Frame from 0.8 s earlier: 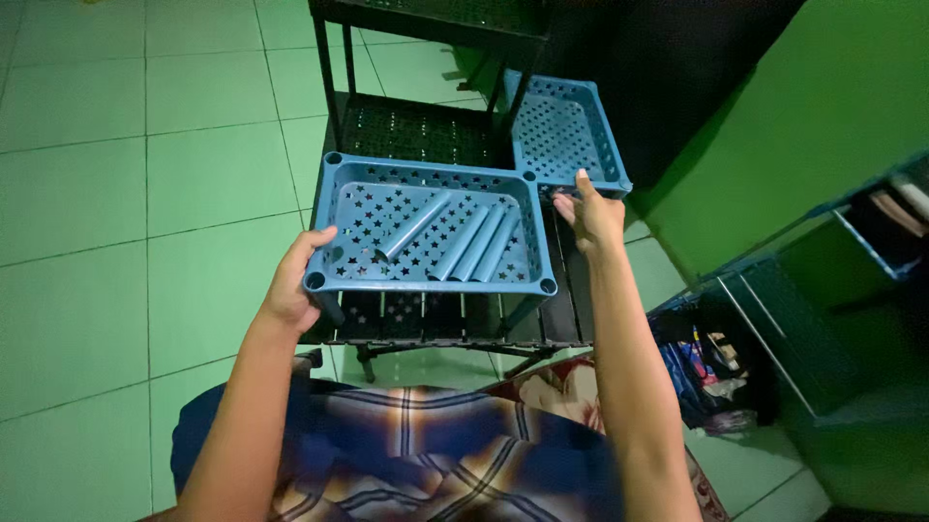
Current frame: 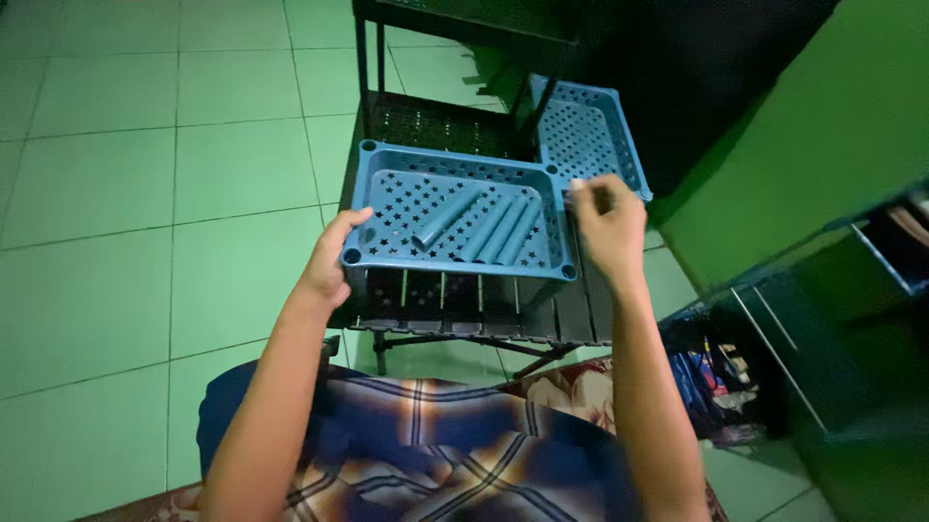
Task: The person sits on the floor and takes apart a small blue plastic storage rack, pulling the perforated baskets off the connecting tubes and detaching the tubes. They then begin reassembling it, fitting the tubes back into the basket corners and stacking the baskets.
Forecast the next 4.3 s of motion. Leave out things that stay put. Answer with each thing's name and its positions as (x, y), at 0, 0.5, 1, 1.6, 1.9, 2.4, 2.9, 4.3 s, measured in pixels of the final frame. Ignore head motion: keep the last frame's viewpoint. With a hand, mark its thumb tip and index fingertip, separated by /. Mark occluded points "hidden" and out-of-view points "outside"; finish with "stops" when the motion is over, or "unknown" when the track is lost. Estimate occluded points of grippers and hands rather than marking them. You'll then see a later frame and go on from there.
blue plastic tube: (446, 218) (452, 209) (475, 170) (621, 150) (590, 152) stops
blue plastic tube: (483, 229) (483, 229) (483, 229) (483, 229) (483, 229) (493, 232) (498, 181) (603, 154)
left hand: (364, 210)/(388, 212) (387, 193)/(403, 196) (360, 172)/(352, 159) (445, 234)/(435, 203) (442, 242)/(428, 216) (450, 232)/(432, 209) (438, 201)/(438, 179) (417, 243)/(422, 211)
right hand: (577, 184)/(582, 194) (493, 196)/(472, 182) (512, 191)/(503, 171) (626, 172)/(629, 177) (621, 158)/(627, 159) (538, 218)/(510, 200) (543, 195)/(540, 178) (612, 167)/(610, 161)

